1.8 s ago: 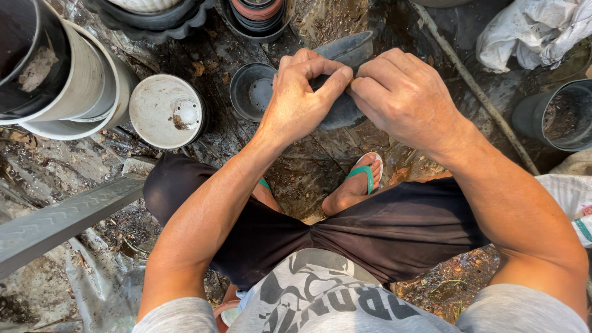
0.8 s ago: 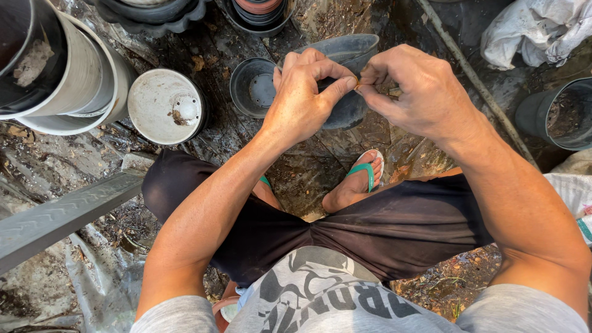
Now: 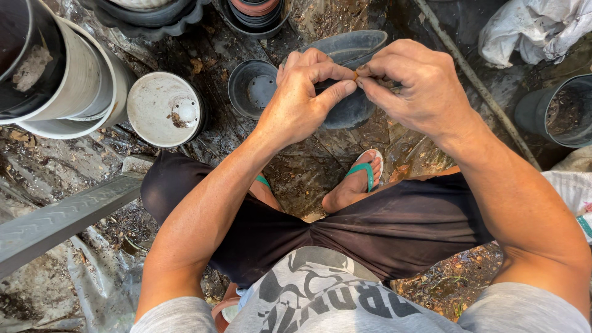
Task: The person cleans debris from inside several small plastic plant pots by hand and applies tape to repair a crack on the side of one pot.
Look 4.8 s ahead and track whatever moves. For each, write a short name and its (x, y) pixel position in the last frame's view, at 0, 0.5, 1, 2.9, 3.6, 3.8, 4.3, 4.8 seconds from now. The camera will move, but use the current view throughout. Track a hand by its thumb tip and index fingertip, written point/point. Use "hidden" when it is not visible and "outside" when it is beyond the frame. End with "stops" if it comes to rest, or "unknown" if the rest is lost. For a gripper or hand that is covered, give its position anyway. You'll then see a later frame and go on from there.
dark gray plastic plant pot: (344, 80) (343, 77) (343, 74) (349, 1) outside outside outside (317, 24)
small orange tape scrap: hidden hidden hidden outside hidden hidden hidden (362, 44)
left hand: (352, 90)/(353, 83) (351, 87)/(352, 81) (350, 87)/(351, 77) (318, 40)/(300, 45) (328, 61)/(315, 65) (328, 63)/(315, 64) (322, 57)/(310, 55) (320, 57)/(328, 40)
right hand: (363, 82)/(368, 71) (363, 85)/(369, 77) (370, 83)/(370, 74) outside (380, 23)/(385, 18) (377, 23)/(387, 23) outside (370, 46)/(371, 38)

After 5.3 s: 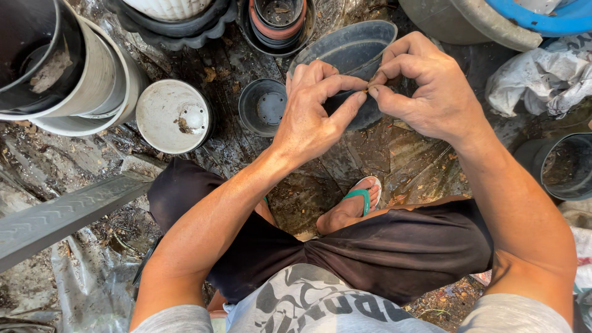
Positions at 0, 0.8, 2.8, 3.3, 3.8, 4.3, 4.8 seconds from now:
dark gray plastic plant pot: (352, 70) (354, 84) (351, 36) (371, 47) (349, 47) (344, 52) (345, 58)
left hand: (361, 102)/(362, 88) (361, 101)/(360, 95) (297, 40)/(294, 42) (306, 45)/(318, 45) (308, 63)/(302, 15) (314, 69)/(299, 17) (328, 70)/(299, 10)

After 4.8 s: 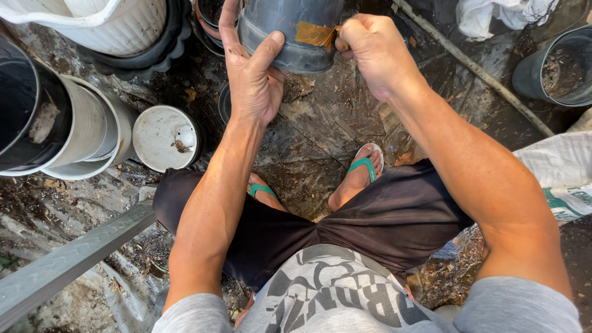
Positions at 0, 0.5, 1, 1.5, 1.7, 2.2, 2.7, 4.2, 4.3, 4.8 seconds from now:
dark gray plastic plant pot: (290, 26) (288, 16) (289, 16) (293, 28) (299, 27) (298, 27) (287, 23) (292, 38) (293, 36) (297, 39)
strip of orange-brown tape: (314, 35) (307, 27) (313, 30) (310, 37) (314, 35) (320, 35) (295, 26) (308, 40) (308, 39) (316, 41)
left hand: (276, 41)/outside (262, 35)/outside (274, 38)/outside (272, 37)/(240, 2) (276, 38)/(242, 1) (276, 37)/outside (248, 31)/outside (269, 36)/(251, 7) (269, 36)/(251, 8) (273, 38)/(257, 10)
right hand: (342, 26)/(336, 37) (346, 31)/(351, 23) (326, 44)/(332, 27) (329, 51)/(330, 47) (328, 53)/(337, 48) (345, 31)/(349, 37) (384, 3)/(387, 3) (329, 61)/(330, 55) (329, 59)/(331, 56) (336, 56)/(341, 55)

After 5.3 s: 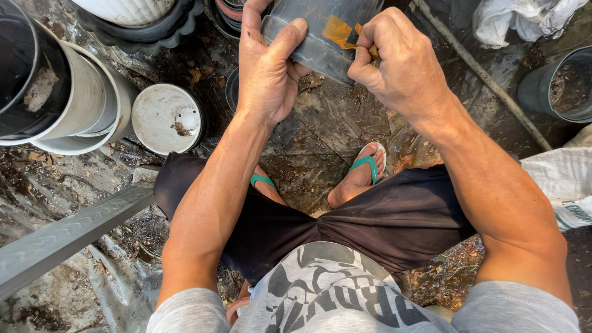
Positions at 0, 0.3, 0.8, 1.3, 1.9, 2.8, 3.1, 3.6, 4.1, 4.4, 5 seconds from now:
dark gray plastic plant pot: (320, 31) (322, 36) (324, 48) (326, 49) (320, 40) (325, 52) (332, 54) (308, 49) (324, 51) (322, 50) (320, 61)
strip of orange-brown tape: (340, 33) (339, 39) (344, 60) (343, 64) (338, 58) (352, 63) (363, 63) (380, 52) (357, 58) (355, 56) (326, 50)
left hand: (297, 25)/outside (302, 26)/outside (313, 41)/outside (314, 44)/outside (311, 40)/(291, 6) (324, 50)/(300, 0) (328, 50)/(313, 4) (324, 54)/(331, 36) (351, 68)/(352, 62) (345, 63)/(348, 61) (332, 54)/(336, 55)
right hand: (361, 55)/(370, 50) (361, 56)/(368, 54) (361, 73)/(372, 63) (363, 72)/(372, 62) (342, 80)/(348, 60) (362, 75)/(366, 71) (371, 61)/(371, 63) (394, 50)/(397, 43) (362, 66)/(374, 50) (358, 68)/(362, 47) (353, 85)/(338, 59)

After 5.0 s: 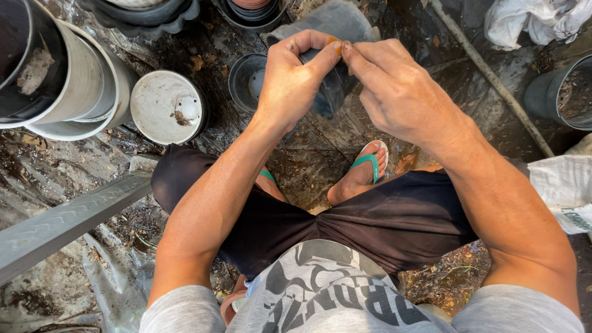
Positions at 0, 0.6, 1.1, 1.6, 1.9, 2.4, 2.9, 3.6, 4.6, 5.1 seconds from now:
dark gray plastic plant pot: (327, 54) (339, 61) (349, 67) (347, 63) (344, 61) (342, 58) (350, 68) (341, 61) (340, 43) (334, 21)
strip of orange-brown tape: (335, 43) (352, 63) (365, 62) (363, 62) (362, 63) (362, 64) (362, 67) (358, 54) hidden hidden
left hand: (340, 47)/(344, 49) (354, 63)/(358, 62) (360, 80)/(370, 65) (355, 63)/(364, 56) (355, 63)/(360, 58) (357, 68)/(361, 65) (357, 71)/(358, 73) (353, 65)/(360, 56) (296, 25)/outside (271, 8)/outside
right hand: (361, 80)/(347, 52) (361, 76)/(368, 67) (380, 62)/(383, 60) (375, 58)/(379, 58) (372, 66)/(369, 56) (369, 70)/(369, 64) (367, 74)/(371, 65) (364, 64)/(370, 62) unknown

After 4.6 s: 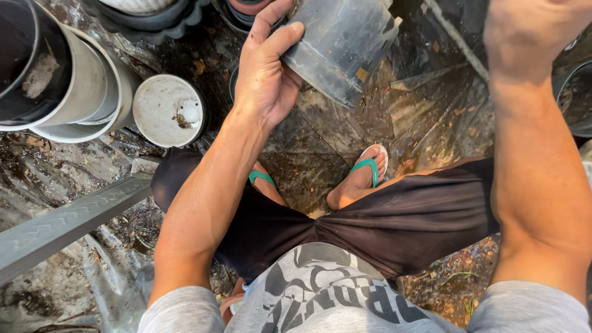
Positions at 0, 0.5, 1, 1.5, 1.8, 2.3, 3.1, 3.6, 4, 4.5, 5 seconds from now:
dark gray plastic plant pot: (339, 46) (332, 24) (336, 21) (348, 47) (364, 34) (344, 38) (329, 35) (329, 36) (328, 42) (336, 47) (327, 44)
left hand: (295, 29)/(292, 2) (270, 12)/outside (263, 5)/outside (288, 18)/outside (293, 22)/(292, 6) (351, 74)/(355, 49) (357, 93)/(360, 60) (355, 93)/(361, 57) (356, 99)/(362, 65) (354, 103)/(364, 64) (356, 102)/(358, 66)

